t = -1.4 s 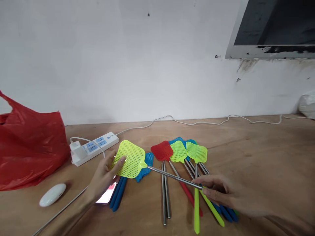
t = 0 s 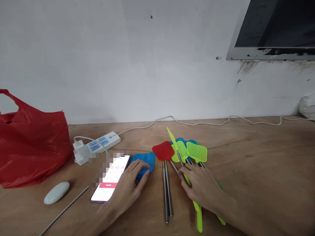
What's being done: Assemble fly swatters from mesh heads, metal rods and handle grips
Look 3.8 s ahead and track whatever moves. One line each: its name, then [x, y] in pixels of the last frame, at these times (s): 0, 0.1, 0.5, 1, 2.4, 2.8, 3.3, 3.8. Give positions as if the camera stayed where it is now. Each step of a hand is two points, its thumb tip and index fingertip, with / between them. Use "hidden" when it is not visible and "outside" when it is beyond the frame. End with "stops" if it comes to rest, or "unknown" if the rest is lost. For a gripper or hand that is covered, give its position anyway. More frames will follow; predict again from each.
lime green fly swatter: [183, 167] [182, 167] [179, 172] [179, 172] [197, 169] [198, 170] hidden hidden
red fly swatter: [181, 178] [181, 178] [181, 178] [181, 178] [181, 178] [180, 178] [197, 173] [193, 173]
left hand: [148, 171]/[150, 172] [148, 172]/[150, 173] [148, 173]/[150, 174] [148, 173]/[151, 175] [148, 174]/[151, 177] [147, 172]/[149, 176] [141, 168]/[143, 164] [139, 172]/[136, 175]
right hand: [184, 176]/[181, 179] [183, 177]/[181, 178] [195, 175]/[192, 168] [198, 172]/[194, 163] [195, 161]/[199, 166] [177, 172]/[183, 176] [194, 162]/[200, 170] [173, 186]/[169, 184]

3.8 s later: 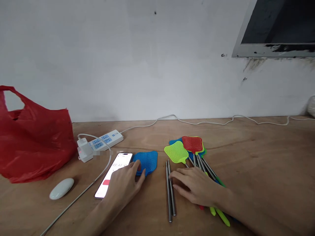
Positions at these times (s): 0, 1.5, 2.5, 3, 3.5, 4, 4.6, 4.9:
blue mesh swatter head: [146, 161] [146, 161] [146, 161] [148, 161] [152, 168] [153, 172] [151, 167] [149, 166]
telescopic metal rod: [172, 188] [186, 162] [185, 180] [199, 159] [200, 151] [208, 150] [182, 156] [176, 175]
blue handle grip: hidden [153, 190] [157, 188] [182, 175] [199, 182] [193, 175] [206, 190] [215, 202]
left hand: [142, 170]/[138, 173] [158, 189]/[155, 188] [165, 190]/[159, 190] [152, 174]/[152, 163] [145, 179]/[151, 167] [154, 185]/[150, 170] [153, 178]/[148, 159] [151, 174]/[147, 158]
right hand: [176, 185]/[172, 183] [188, 159]/[186, 157] [177, 187]/[171, 182] [190, 163]/[188, 167] [195, 155]/[194, 167] [199, 156]/[194, 165] [184, 162]/[177, 157] [180, 183]/[169, 176]

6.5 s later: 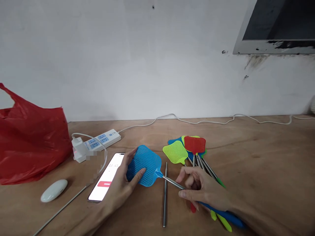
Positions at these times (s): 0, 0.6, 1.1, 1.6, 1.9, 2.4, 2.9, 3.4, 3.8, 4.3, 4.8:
blue mesh swatter head: [145, 166] [145, 166] [148, 166] [147, 165] [194, 133] [209, 150] [199, 155] [218, 143] [206, 153] [207, 158] [212, 150]
telescopic metal rod: [177, 185] [177, 185] [179, 185] [178, 183] [186, 162] [177, 167] [169, 176] [177, 170] [170, 179] [170, 181] [180, 167]
blue handle grip: [221, 212] [221, 213] [226, 214] [222, 210] [177, 199] [154, 182] [147, 192] [146, 190] [147, 194] [145, 194] [153, 186]
left hand: [143, 167]/[139, 150] [143, 167]/[138, 150] [146, 169]/[141, 150] [142, 164]/[136, 148] [135, 160]/[136, 153] [156, 183]/[155, 190] [159, 187]/[158, 190] [159, 186]/[154, 192] [160, 189]/[155, 194] [160, 192]/[154, 196] [157, 189]/[158, 188]
right hand: [178, 196]/[179, 186] [177, 194]/[178, 186] [178, 194]/[180, 185] [175, 186]/[177, 182] [186, 159]/[183, 160] [191, 155]/[178, 163] [186, 160]/[179, 156] [206, 144]/[202, 146] [192, 158]/[183, 154] [189, 167]/[177, 157] [197, 152]/[188, 149]

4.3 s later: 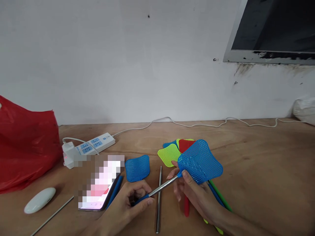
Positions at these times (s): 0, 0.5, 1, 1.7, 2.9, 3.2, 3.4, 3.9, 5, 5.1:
blue mesh swatter head: [200, 162] [205, 153] [202, 148] [187, 138] [179, 146] [178, 146] [180, 145] [181, 144] [173, 146] [172, 147]
blue mesh swatter head: [137, 168] [137, 168] [137, 168] [137, 168] [137, 168] [137, 168] [137, 168] [137, 168] [138, 165] [142, 163]
telescopic metal rod: [164, 186] [175, 171] [174, 169] [189, 164] [189, 169] [189, 170] [190, 168] [191, 167] [184, 169] [183, 169]
blue handle grip: [139, 200] [148, 191] [149, 193] [193, 196] [202, 205] [203, 206] [202, 202] [203, 201] [200, 201] [200, 202]
left hand: [154, 197]/[149, 201] [152, 194]/[153, 193] [152, 197]/[156, 195] [155, 199]/[153, 210] [156, 203]/[153, 212] [156, 203]/[152, 212] [156, 204]/[153, 212] [156, 203]/[154, 211] [146, 188]/[144, 176] [149, 191]/[145, 173]
right hand: [183, 171]/[172, 161] [190, 156]/[183, 153] [182, 163]/[176, 159] [186, 154]/[189, 150] [182, 172]/[183, 158] [185, 173]/[183, 157] [188, 171]/[184, 155] [188, 170]/[185, 152] [183, 171]/[178, 156] [182, 172]/[178, 157]

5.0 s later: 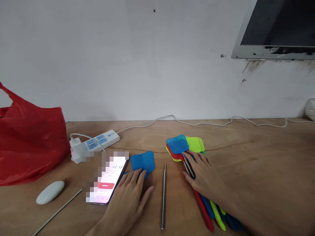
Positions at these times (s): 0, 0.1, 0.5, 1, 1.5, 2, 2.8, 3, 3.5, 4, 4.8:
blue mesh swatter head: [178, 144] [176, 145] [176, 145] [172, 147] stops
blue mesh swatter head: [143, 162] [146, 160] [147, 158] [147, 158] [147, 158] [147, 158] [147, 158] [147, 158] [147, 158] [146, 158] [153, 186]
telescopic metal rod: [164, 196] [164, 196] [164, 196] [164, 196] [176, 196] [188, 197] [190, 164] [187, 165] [185, 177] [208, 165] [188, 157]
blue handle grip: [119, 190] [119, 190] [127, 182] [163, 197] [157, 192] [153, 194] [154, 190] [154, 189] [157, 192] [187, 183] [187, 188]
left hand: [151, 185]/[148, 173] [153, 187]/[149, 170] [157, 199]/[155, 172] [157, 194]/[150, 198] [160, 202]/[161, 204] [155, 194]/[152, 197] [154, 193]/[154, 193] [155, 191]/[155, 192] [158, 192]/[158, 193] [154, 185]/[153, 167] [154, 203]/[153, 178]
right hand: [188, 169]/[182, 154] [187, 170]/[182, 155] [186, 170]/[182, 157] [182, 177]/[172, 171] [182, 183]/[171, 181] [177, 186]/[183, 184] [192, 156]/[191, 160] [190, 158]/[188, 162] [177, 181]/[174, 179] [198, 168]/[193, 172] [183, 167]/[184, 177]

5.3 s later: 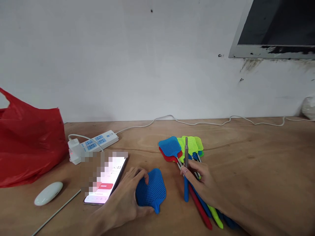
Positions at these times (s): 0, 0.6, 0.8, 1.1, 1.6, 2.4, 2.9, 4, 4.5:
blue mesh swatter head: [152, 189] [148, 185] [145, 176] [142, 170] [140, 167] [138, 165] [142, 169] [214, 154] [199, 153]
telescopic metal rod: [187, 156] [176, 164] [174, 168] [171, 187] [171, 182] [171, 183] [174, 186] [177, 169] [169, 165]
blue handle grip: [186, 189] [196, 191] [202, 197] [210, 207] [210, 204] [208, 205] [207, 208] [152, 178] [144, 177]
left hand: [152, 210]/[146, 186] [148, 200]/[149, 165] [149, 188]/[144, 158] [149, 177]/[140, 156] [147, 173]/[135, 154] [135, 165]/[130, 149] [140, 169]/[135, 154] [149, 174]/[152, 180] [147, 178]/[148, 179]
right hand: [182, 167]/[182, 177] [178, 168]/[172, 165] [176, 174]/[170, 167] [177, 191]/[166, 187] [176, 186]/[165, 188] [175, 186]/[165, 189] [175, 188]/[165, 193] [183, 159]/[175, 167] [172, 182]/[166, 189]

